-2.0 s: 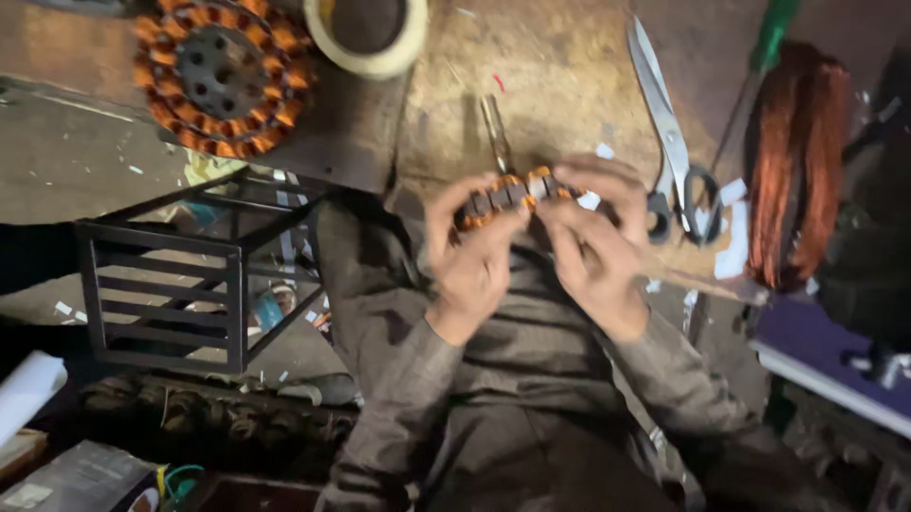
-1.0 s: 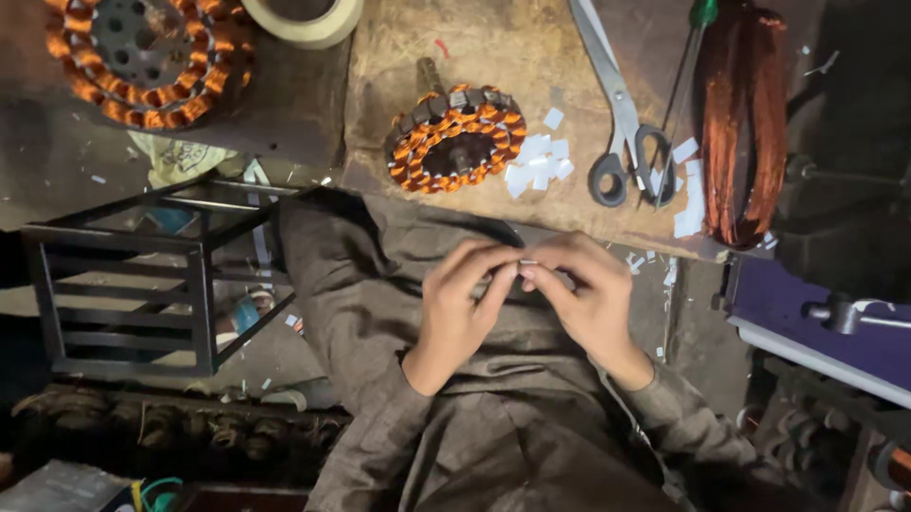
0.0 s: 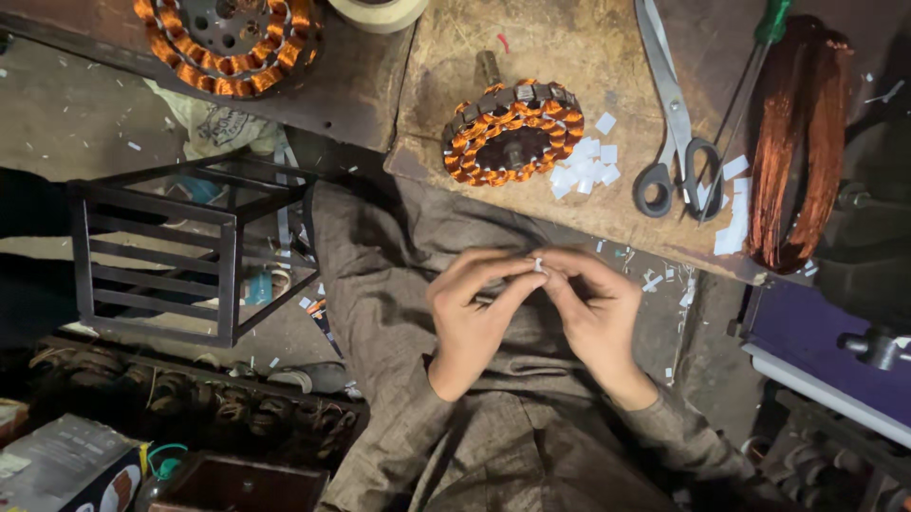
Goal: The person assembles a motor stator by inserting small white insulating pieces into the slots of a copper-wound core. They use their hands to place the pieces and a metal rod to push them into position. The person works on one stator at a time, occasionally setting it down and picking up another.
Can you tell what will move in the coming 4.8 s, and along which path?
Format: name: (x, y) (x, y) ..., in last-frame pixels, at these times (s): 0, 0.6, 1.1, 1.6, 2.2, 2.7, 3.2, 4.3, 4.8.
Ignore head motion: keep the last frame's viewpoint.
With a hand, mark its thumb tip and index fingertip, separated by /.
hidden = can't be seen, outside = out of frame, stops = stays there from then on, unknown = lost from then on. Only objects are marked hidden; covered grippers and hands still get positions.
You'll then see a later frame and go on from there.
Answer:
copper-wound stator with shaft: (512, 135) (516, 132) (528, 184) (540, 187) (543, 181) (531, 218) (532, 221) (542, 187) (498, 136)
small white insulating piece: (538, 263) (604, 135) (565, 198) (576, 193) (575, 190) (555, 235) (558, 237) hidden hidden
left hand: (536, 276)/(525, 261) (481, 113)/(469, 82) (537, 194)/(530, 155) (558, 201)/(542, 161) (564, 196)/(550, 152) (557, 262)/(532, 203) (559, 261)/(532, 209) (539, 209)/(555, 197) (474, 108)/(462, 78)
right hand: (547, 272)/(544, 258) (614, 136)/(617, 137) (582, 212)/(589, 205) (592, 203)/(598, 198) (589, 207)/(595, 187) (542, 244)/(571, 199) (549, 243)/(573, 204) (566, 196)/(586, 193) (589, 256)/(621, 210)

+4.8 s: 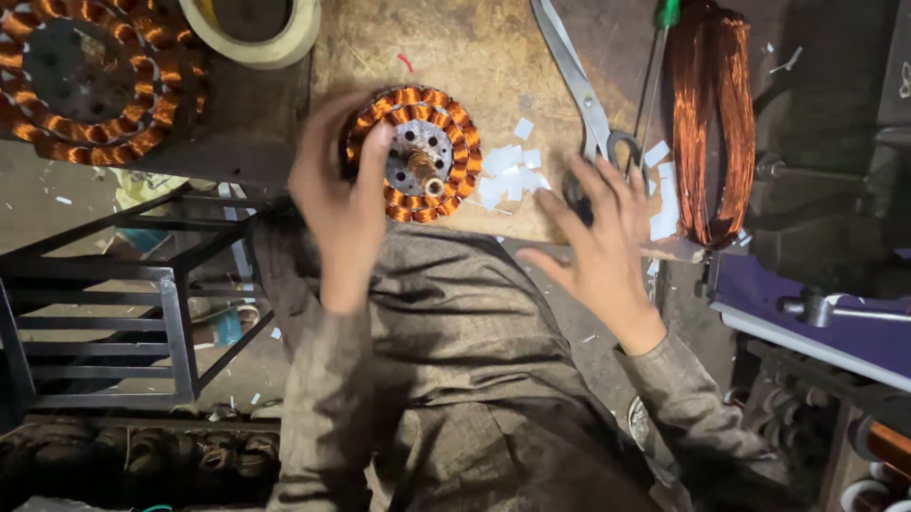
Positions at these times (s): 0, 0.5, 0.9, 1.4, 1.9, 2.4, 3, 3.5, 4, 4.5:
copper-wound stator with shaft: (414, 154) (423, 151) (423, 151) (423, 151) (423, 151) (449, 189) (464, 224) (474, 201) (507, 211) (472, 218)
small white insulating piece: (539, 186) (490, 272) (489, 291) (487, 283) (521, 269) (501, 184) (481, 233) (472, 216) (470, 225) (468, 233)
left hand: (381, 130)/(364, 104) (478, 276)/(473, 265) (475, 296)/(471, 290) (480, 299)/(465, 279) (445, 236)/(409, 200) (445, 214)/(419, 181) (464, 251)/(472, 239) (473, 221)/(457, 200) (522, 277)/(541, 262) (474, 235)/(455, 213)
right hand: (530, 255)/(550, 207) (504, 280)/(501, 267) (504, 297)/(500, 285) (505, 283)/(504, 271) (523, 261)/(523, 255) (513, 184)/(525, 180) (494, 237)/(498, 229) (520, 231)/(512, 210) (596, 159)/(609, 162) (518, 234)/(523, 216)

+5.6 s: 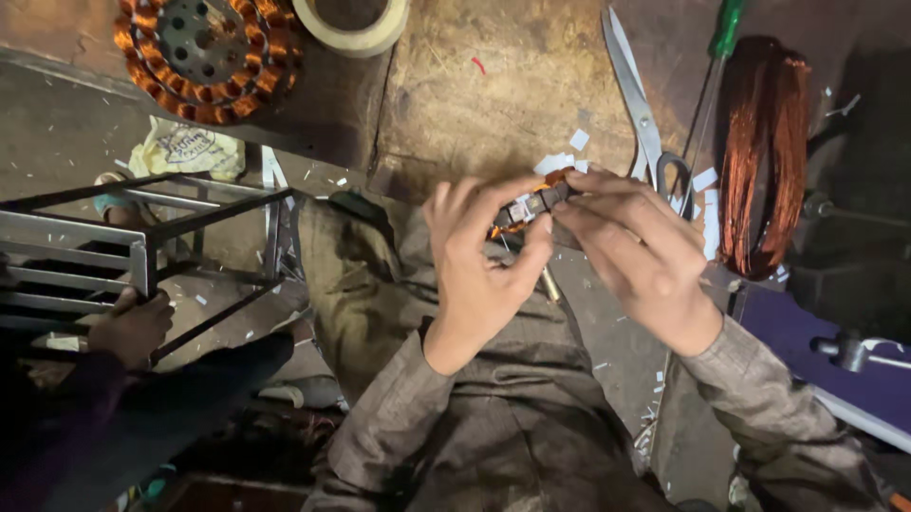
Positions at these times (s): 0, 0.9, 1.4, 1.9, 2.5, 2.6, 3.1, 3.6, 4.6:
copper-wound stator with shaft: (528, 206) (511, 219) (506, 242) (504, 231) (495, 237) (502, 237) (502, 209) (497, 211) (470, 142)
small white insulating piece: (521, 209) (538, 224) (525, 265) (523, 253) (522, 262) hidden hidden hidden hidden
left hand: (543, 223)/(535, 186) (520, 233)/(512, 194) (510, 271)/(503, 230) (520, 263)/(501, 223) (532, 293)/(500, 238) (527, 284)/(490, 228) (506, 224)/(497, 201) (502, 233)/(509, 227) (532, 264)/(524, 244)
right hand: (567, 226)/(566, 203) (547, 233)/(559, 206) (537, 272)/(529, 228) (526, 255)/(534, 219) (518, 277)/(532, 235) (523, 265)/(536, 225) (523, 218)/(542, 206) (520, 221)/(529, 216) (564, 260)/(569, 252)

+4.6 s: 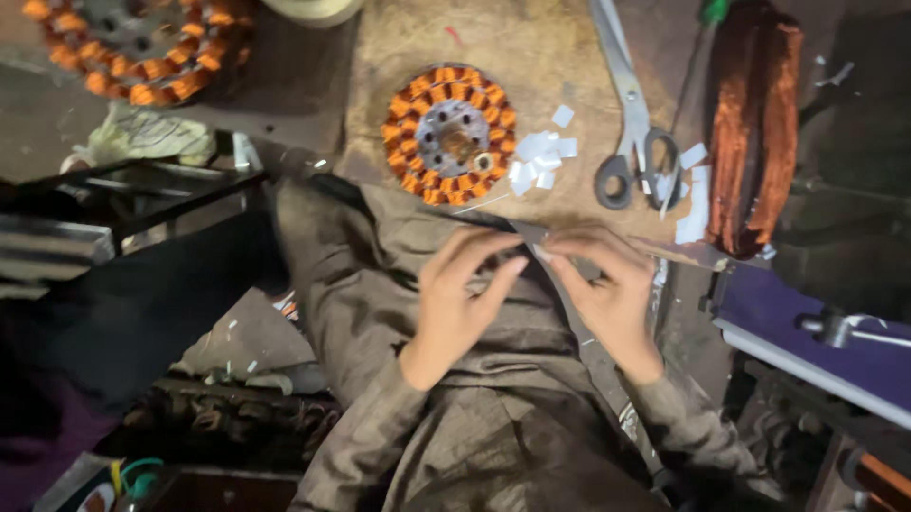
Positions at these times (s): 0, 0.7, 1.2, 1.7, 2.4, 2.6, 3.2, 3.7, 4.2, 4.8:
copper-wound stator with shaft: (448, 135) (448, 135) (448, 135) (486, 149) (494, 218) (500, 216) (523, 212) (541, 159) (551, 132) (503, 195)
small white insulating piece: (541, 252) (546, 238) (532, 243) (562, 143) (528, 237) (527, 228) (549, 215) hidden hidden (550, 177)
left hand: (516, 264)/(508, 242) (524, 263)/(521, 251) (521, 253)/(508, 240) (488, 133)/(456, 90) (506, 240)/(500, 195) (516, 239)/(504, 193) (539, 233)/(532, 185) (567, 196)/(547, 161) (566, 160)/(553, 124) (538, 226)/(512, 170)
right hand: (549, 257)/(555, 249) (558, 232)/(563, 228) (543, 242)/(543, 224) (578, 149)/(586, 137) (540, 239)/(547, 234) (539, 239)/(547, 231) (552, 217)/(582, 185) (608, 157)/(606, 151) (626, 126)/(619, 122) (540, 198)/(559, 158)

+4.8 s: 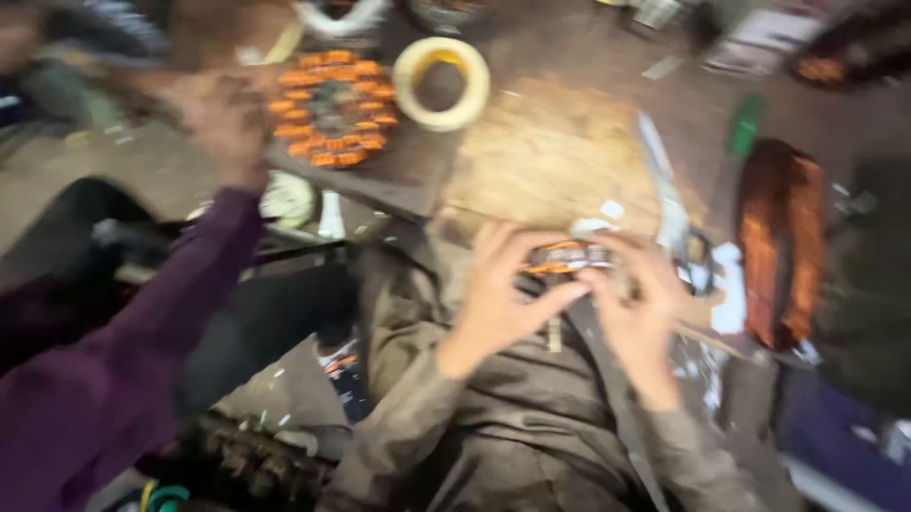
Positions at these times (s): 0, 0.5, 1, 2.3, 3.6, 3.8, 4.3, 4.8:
copper-wound stator with shaft: (562, 257) (591, 267) (594, 240) (537, 209) (537, 209) (537, 209) (597, 203) (655, 246)
small white insulating piece: (595, 256) (603, 273) (600, 247) hidden hidden hidden hidden hidden
small white insulating piece: hidden hidden hidden hidden (607, 304) (610, 306) (672, 254) (618, 285)
left hand: (582, 294)/(564, 245) (586, 300)/(565, 253) (568, 269)/(577, 258) (578, 306)/(577, 288) (598, 322)/(590, 306) (601, 311)/(593, 302) (573, 168)/(549, 133) (600, 281)/(598, 239)
right hand: (584, 273)/(603, 242) (593, 276)/(611, 250) (594, 268)/(611, 261) (586, 274)/(589, 263) (617, 309)/(616, 289) (617, 303)/(622, 289) (672, 253)/(671, 246) (623, 291)/(634, 288)

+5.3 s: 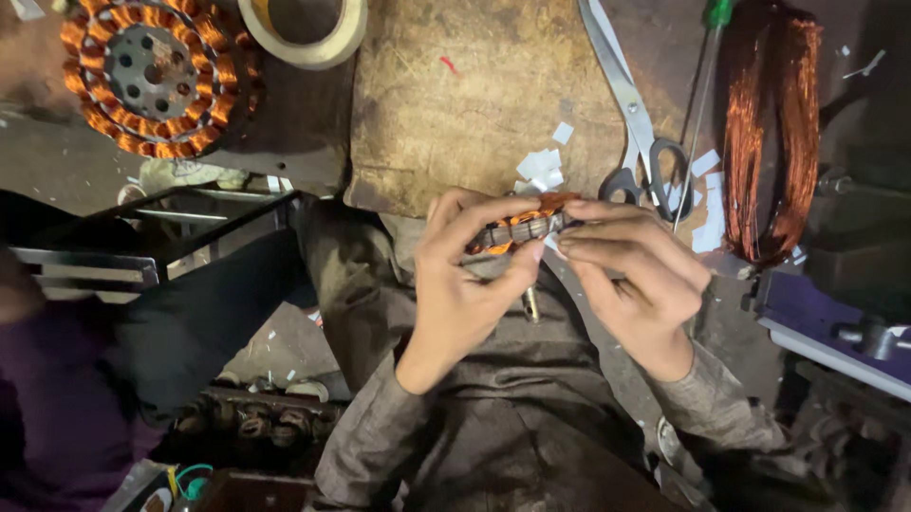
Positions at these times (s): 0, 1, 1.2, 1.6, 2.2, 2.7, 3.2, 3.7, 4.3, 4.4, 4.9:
copper-wound stator with shaft: (520, 228) (521, 232) (528, 254) (519, 250) (466, 224) (477, 230) (481, 234) (492, 231) (452, 164) stops
small white insulating piece: (552, 240) (550, 233) (551, 260) (552, 249) hidden hidden hidden hidden hidden hidden hidden
small white insulating piece: hidden hidden hidden hidden hidden hidden hidden hidden (551, 187) (551, 187) (564, 250)
left hand: (534, 250)/(525, 203) (540, 251)/(530, 205) (553, 288)/(531, 230) (516, 268)/(490, 228) (472, 239)/(453, 248) (471, 262)/(474, 273) (464, 263)/(461, 260) (483, 257)/(488, 252) (429, 142)/(414, 100) (419, 166)/(396, 124) (480, 280)/(478, 268)
right hand: (563, 239)/(575, 237) (562, 240)/(576, 218) (549, 265)/(578, 219) (545, 258)/(568, 217) (505, 230)/(517, 220) (502, 241)/(514, 236) (503, 249)/(511, 245) (520, 239)/(520, 239) (569, 197)/(574, 175) (562, 209)/(569, 184) (563, 265)/(569, 255)

